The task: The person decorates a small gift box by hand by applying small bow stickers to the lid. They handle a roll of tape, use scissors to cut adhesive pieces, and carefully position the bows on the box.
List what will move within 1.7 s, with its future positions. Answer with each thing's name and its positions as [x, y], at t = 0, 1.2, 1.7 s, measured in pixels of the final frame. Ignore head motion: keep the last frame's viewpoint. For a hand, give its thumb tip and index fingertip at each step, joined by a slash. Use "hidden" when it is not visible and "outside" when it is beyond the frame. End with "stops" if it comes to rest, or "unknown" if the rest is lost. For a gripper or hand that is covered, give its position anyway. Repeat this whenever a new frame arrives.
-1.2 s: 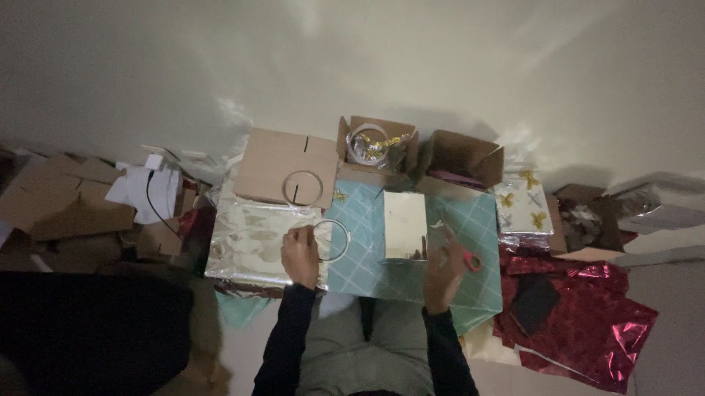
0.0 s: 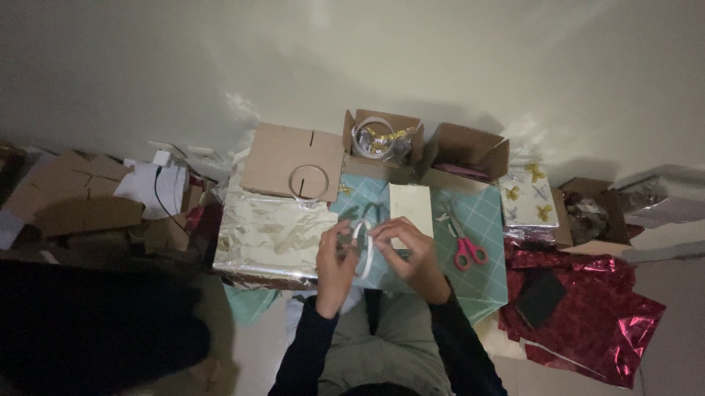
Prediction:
white tape roll: [361, 249] hidden [372, 231]
left hand: [354, 240]/[352, 227] [381, 246]/[388, 234] [392, 248]/[390, 242]
right hand: [374, 243]/[373, 242] [406, 237]/[408, 215] [395, 246]/[396, 242]

